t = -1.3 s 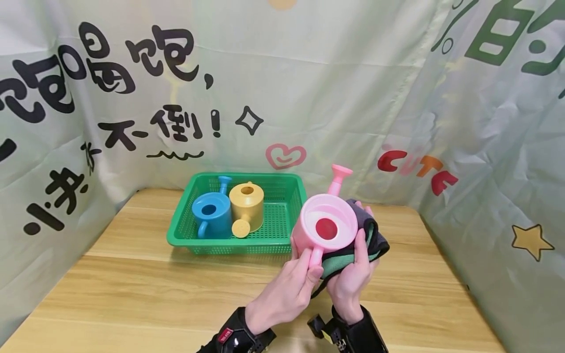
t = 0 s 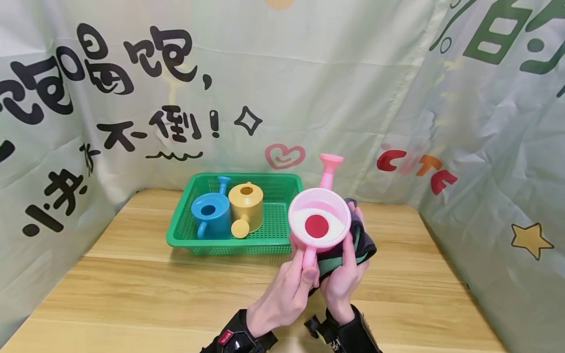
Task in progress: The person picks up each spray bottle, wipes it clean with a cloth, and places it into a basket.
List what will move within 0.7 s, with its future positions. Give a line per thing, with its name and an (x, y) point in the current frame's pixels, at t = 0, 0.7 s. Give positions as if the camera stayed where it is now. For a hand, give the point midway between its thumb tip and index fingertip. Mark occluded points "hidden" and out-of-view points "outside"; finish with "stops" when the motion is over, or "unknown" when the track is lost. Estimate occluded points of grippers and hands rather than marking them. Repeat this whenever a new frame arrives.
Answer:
pink watering can: (319, 221) (331, 228)
dark gray and green cloth: (357, 243) (371, 238)

